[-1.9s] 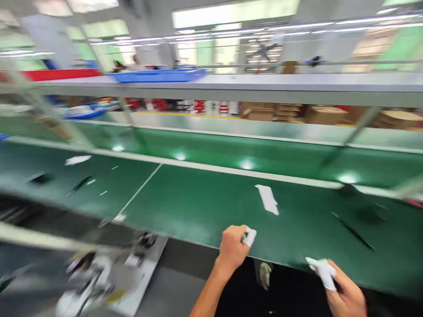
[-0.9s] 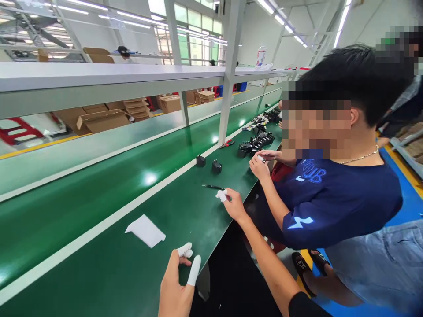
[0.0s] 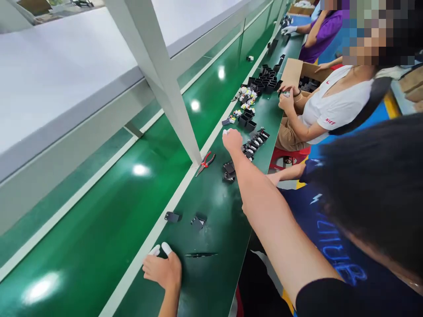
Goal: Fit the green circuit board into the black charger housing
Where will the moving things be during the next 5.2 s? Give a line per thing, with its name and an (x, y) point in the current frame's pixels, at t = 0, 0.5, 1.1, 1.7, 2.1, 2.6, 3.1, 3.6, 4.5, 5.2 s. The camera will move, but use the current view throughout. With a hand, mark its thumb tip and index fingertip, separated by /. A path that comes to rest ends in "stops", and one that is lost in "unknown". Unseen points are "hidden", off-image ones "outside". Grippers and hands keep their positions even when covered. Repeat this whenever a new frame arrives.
black charger housing: hidden hidden hidden hidden hidden (203, 214) outside outside outside outside
green circuit board with wired black plug cap: (232, 119) (232, 119) (232, 119) (230, 121) (231, 125) (196, 205) outside outside (183, 316) outside
left hand: (164, 241)/(157, 248) (162, 234)/(156, 246) (165, 235)/(154, 245) (167, 238)/(156, 246) (164, 236)/(157, 245) (189, 253)/(177, 250) outside outside outside outside
right hand: (226, 132)/(227, 135) (239, 119)/(239, 117) (232, 125)/(236, 118) (229, 123)/(234, 120) (227, 129)/(233, 126) (189, 213)/(195, 203) outside outside outside outside

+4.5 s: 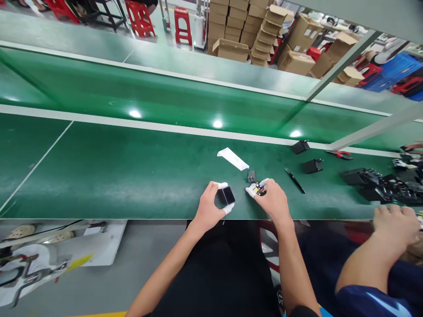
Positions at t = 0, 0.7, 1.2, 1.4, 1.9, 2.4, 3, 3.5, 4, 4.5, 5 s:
black charger housing: (226, 196) (233, 197) (248, 215) (242, 211) (230, 193) (227, 197) (225, 197) (227, 198) (228, 199) stops
green circuit board with wired black plug cap: (256, 189) (273, 191) (283, 212) (285, 210) (259, 194) (249, 196) (251, 195) (267, 195) (271, 185) (258, 190) (253, 195)
left hand: (231, 202)/(228, 186) (236, 207)/(234, 187) (248, 228)/(253, 196) (242, 223)/(244, 194) (234, 204)/(231, 180) (232, 209)/(235, 191) (230, 211)/(231, 188) (232, 210)/(232, 188) (233, 210)/(233, 189) (234, 210)/(233, 189) (235, 212)/(236, 190)
right hand: (251, 189)/(263, 190) (279, 188)/(264, 185) (292, 227)/(275, 199) (299, 214)/(270, 199) (257, 200)/(254, 184) (240, 205)/(248, 189) (241, 204)/(248, 191) (276, 194)/(258, 186) (284, 183)/(266, 179) (249, 195)/(256, 186) (243, 198)/(252, 187)

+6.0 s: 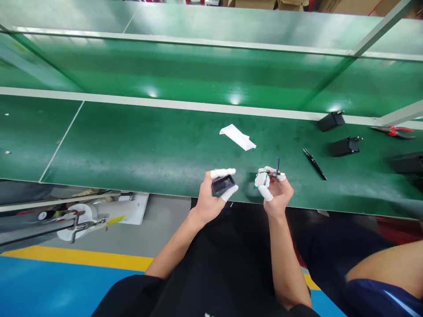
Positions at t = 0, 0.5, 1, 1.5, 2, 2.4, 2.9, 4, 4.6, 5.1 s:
black charger housing: (223, 185) (223, 193) (223, 197) (226, 201) (224, 203) (221, 203) (223, 202) stops
green circuit board with wired black plug cap: (262, 180) (257, 190) (253, 205) (248, 213) (240, 211) (237, 208) (236, 207) (232, 201) (235, 202) (237, 203)
left hand: (235, 191)/(226, 176) (232, 197)/(229, 178) (232, 211)/(225, 178) (233, 213)/(229, 180) (235, 215)/(231, 183) (236, 215)/(233, 183) (236, 213)/(234, 183) (238, 219)/(234, 182) (243, 223)/(238, 184) (238, 217)/(234, 181)
right hand: (256, 186)/(268, 170) (261, 200)/(264, 176) (251, 227)/(266, 190) (242, 234)/(258, 196) (236, 226)/(248, 196) (233, 223)/(244, 195) (232, 221)/(241, 196) (229, 215)/(237, 189) (233, 207)/(242, 196) (238, 219)/(249, 201)

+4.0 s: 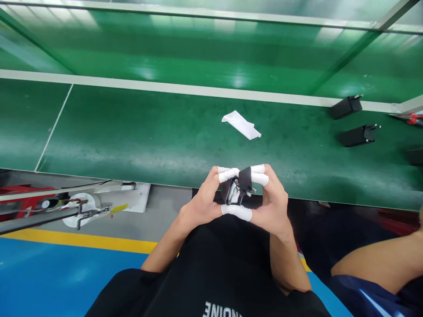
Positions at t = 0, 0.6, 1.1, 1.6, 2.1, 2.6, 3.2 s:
black charger housing: (227, 191) (228, 192) (227, 190) (232, 185) (238, 173) (235, 183) (238, 188)
green circuit board with wired black plug cap: (235, 192) (238, 193) (241, 194) (277, 191) (270, 168) (279, 172) (275, 210)
left hand: (241, 211)/(237, 172) (246, 214)/(242, 175) (241, 208)/(238, 171) (239, 204)/(235, 168) (244, 186)/(243, 161) (242, 203)/(239, 167) (244, 204)/(242, 167)
right hand: (232, 206)/(241, 180) (236, 198)/(246, 187) (241, 211)/(254, 193) (280, 201)/(292, 168) (263, 167)/(277, 153) (270, 181)/(292, 157) (276, 235)/(310, 199)

